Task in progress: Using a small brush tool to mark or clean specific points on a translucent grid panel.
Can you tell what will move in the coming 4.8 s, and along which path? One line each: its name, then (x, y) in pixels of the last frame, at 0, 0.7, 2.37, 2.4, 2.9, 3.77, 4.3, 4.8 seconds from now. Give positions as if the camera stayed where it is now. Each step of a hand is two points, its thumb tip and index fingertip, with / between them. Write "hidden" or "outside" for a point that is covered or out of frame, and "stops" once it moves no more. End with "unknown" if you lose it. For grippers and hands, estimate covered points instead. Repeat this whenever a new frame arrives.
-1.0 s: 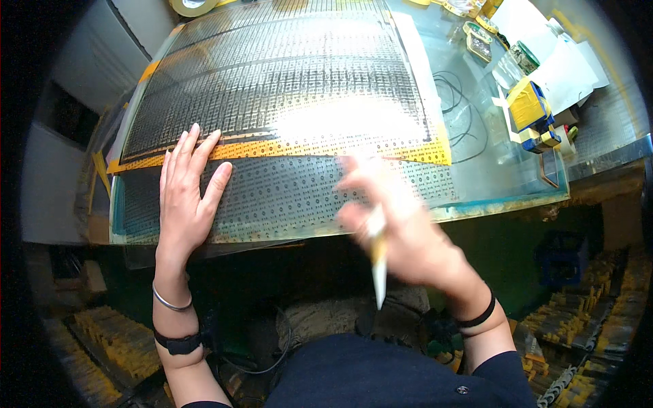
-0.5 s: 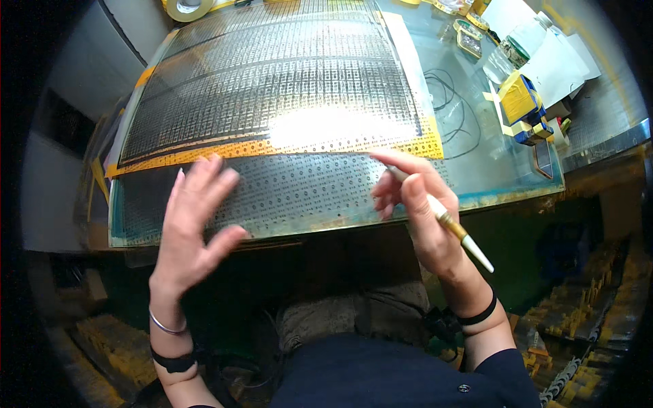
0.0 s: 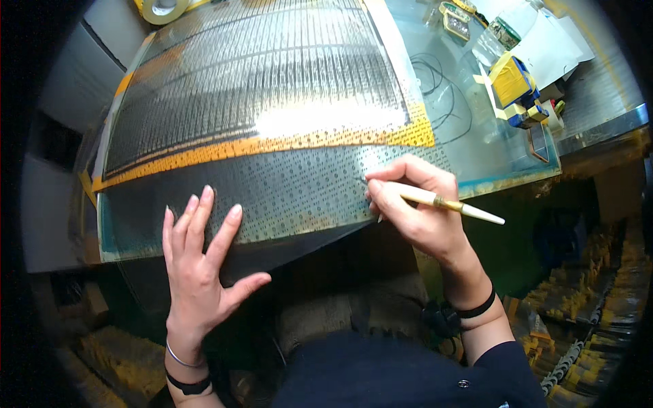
white-handled brush tool with yellow tape: (433, 200) (425, 204) (387, 176) (385, 176) (384, 176) (367, 177) stops
translucent grid sheet with black markings: (276, 196) hidden (263, 188) stops
right hand: (374, 187)/(371, 181) (367, 189)/(367, 180) (330, 175)/(325, 169) (330, 171)/(326, 166) (327, 175)/(323, 170) (309, 183)/(307, 178) stops

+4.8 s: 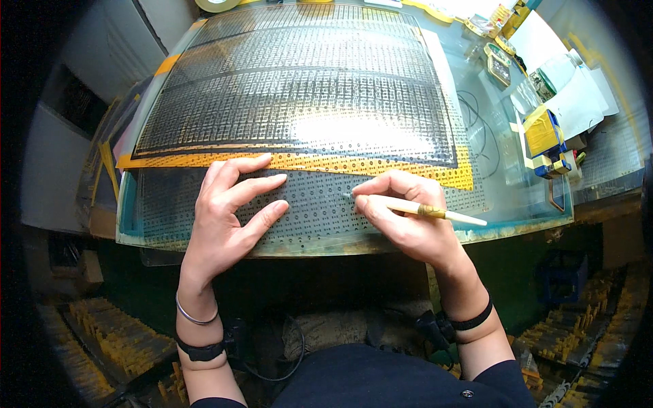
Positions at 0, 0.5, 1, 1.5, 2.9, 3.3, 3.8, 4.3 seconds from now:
white-handled brush tool with yellow tape: (415, 208) (414, 210) (409, 213) (410, 213) (435, 211) (431, 215) (424, 210) (419, 208)
right hand: (360, 205)/(358, 199) (360, 203)/(358, 198) (354, 211)/(351, 206) (355, 207)/(353, 203) (384, 195)/(384, 192) (381, 205)/(380, 199) (372, 203)/(371, 199) (368, 203)/(366, 198)

